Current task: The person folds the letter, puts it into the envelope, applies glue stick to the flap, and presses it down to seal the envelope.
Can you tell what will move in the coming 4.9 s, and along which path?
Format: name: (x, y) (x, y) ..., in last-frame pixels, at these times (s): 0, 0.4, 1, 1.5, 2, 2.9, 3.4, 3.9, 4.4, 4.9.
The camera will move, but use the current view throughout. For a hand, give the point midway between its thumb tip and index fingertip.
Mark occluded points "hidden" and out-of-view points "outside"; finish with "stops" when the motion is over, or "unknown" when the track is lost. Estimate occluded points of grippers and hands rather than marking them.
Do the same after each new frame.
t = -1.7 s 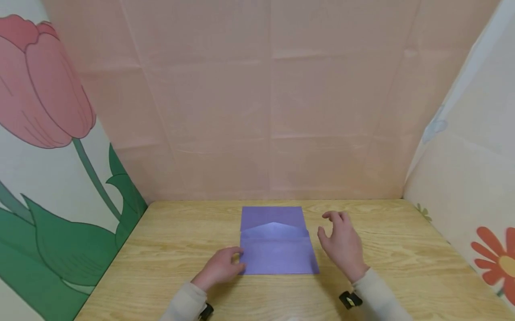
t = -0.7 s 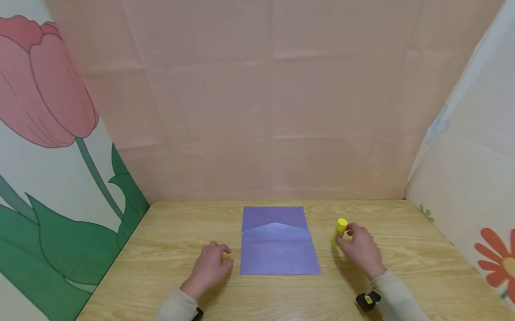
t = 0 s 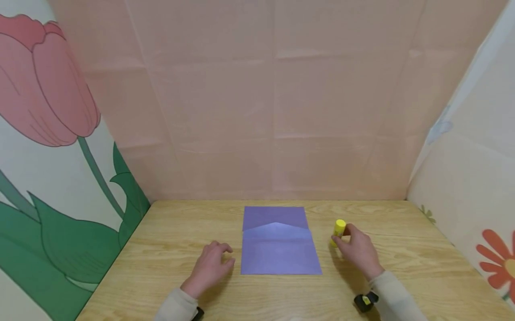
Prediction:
yellow glue stick: (337, 235) (326, 233) (305, 242) (285, 255) (276, 260) (275, 257) (280, 254) (288, 251) (286, 243) (267, 238)
yellow glue stick cap: (340, 225) (329, 222) (302, 226) (279, 238) (269, 244) (263, 242) (243, 244) (223, 248) stops
left hand: (243, 258) (252, 255) (271, 247) (282, 244) (282, 245) (275, 242) (255, 246) (233, 252) (249, 254) (267, 277)
right hand: (347, 235) (335, 235) (311, 243) (292, 258) (283, 263) (282, 263) (289, 261) (295, 254) (293, 244) (274, 238)

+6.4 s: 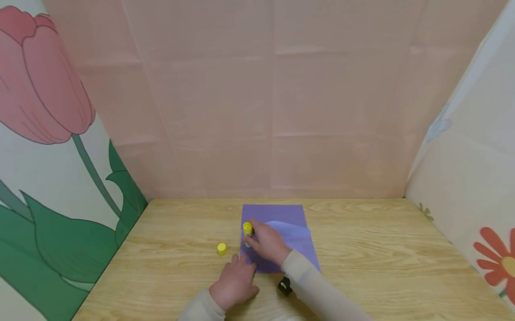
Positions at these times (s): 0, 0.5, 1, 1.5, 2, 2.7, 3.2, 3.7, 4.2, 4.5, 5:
yellow glue stick: (248, 235) (260, 236) (276, 237) (290, 237) (300, 236) (313, 234) (290, 232) (275, 238) (288, 236) (293, 230) (305, 228)
left hand: (264, 280) (265, 281) (264, 282) (265, 282) (264, 282) (265, 282) (266, 281) (266, 280) (265, 281) (265, 279) (260, 263)
right hand: (254, 236) (267, 239) (283, 240) (297, 240) (307, 238) (319, 235) (298, 235) (282, 241) (295, 238) (299, 232) (312, 228)

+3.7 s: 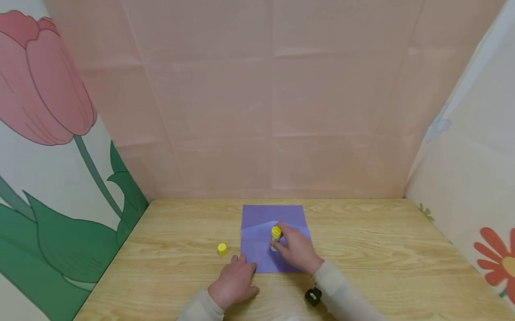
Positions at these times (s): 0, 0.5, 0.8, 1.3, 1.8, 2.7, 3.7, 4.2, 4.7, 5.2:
yellow glue stick: (275, 238) (288, 236) (293, 230) (305, 228) (308, 229) (302, 235) (283, 250) (283, 253) (277, 257) (275, 259)
yellow glue stick cap: (222, 249) (222, 249) (222, 249) (222, 249) (222, 249) (232, 246) (259, 245) (262, 246) (266, 245) (268, 245)
left hand: (266, 280) (265, 281) (265, 279) (260, 263) (235, 248) (241, 248) (267, 246) (271, 247) (278, 246) (280, 247)
right hand: (282, 241) (295, 238) (299, 232) (312, 228) (321, 235) (311, 238) (288, 251) (287, 255) (282, 257) (280, 256)

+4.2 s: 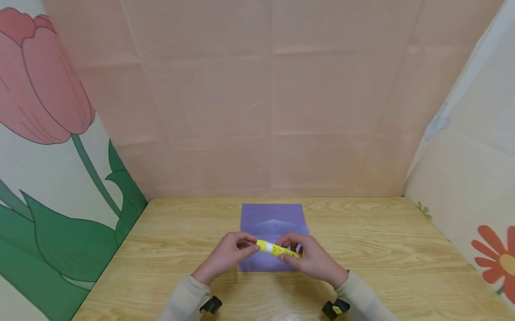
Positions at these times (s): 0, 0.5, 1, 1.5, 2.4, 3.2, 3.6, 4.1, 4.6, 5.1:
yellow glue stick: (282, 251) (277, 256) (274, 258) (272, 259) (309, 238) (335, 230) stops
yellow glue stick cap: (262, 245) (265, 243) (267, 243) (265, 245) (306, 225) (337, 218) stops
left hand: (270, 246) (277, 245) (279, 246) (277, 247) (256, 249) (253, 245) (254, 242) (255, 241) (256, 242) (257, 245)
right hand: (286, 253) (282, 256) (279, 255) (276, 251) (316, 232) (344, 224) (347, 224) (344, 224) (324, 224) (308, 236)

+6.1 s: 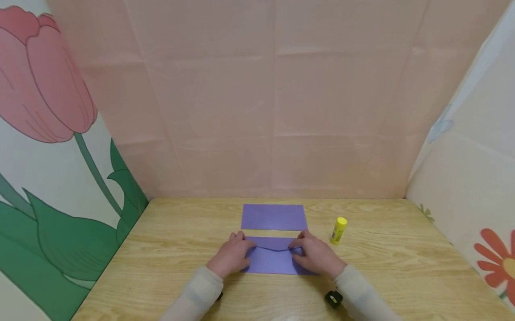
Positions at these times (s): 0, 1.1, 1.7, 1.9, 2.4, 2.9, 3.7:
left hand: (261, 253) (259, 254) (261, 257) (268, 259) (272, 260) (261, 257) (259, 256)
right hand: (301, 252) (305, 256) (310, 255) (300, 259) (293, 259) (309, 257) (309, 253)

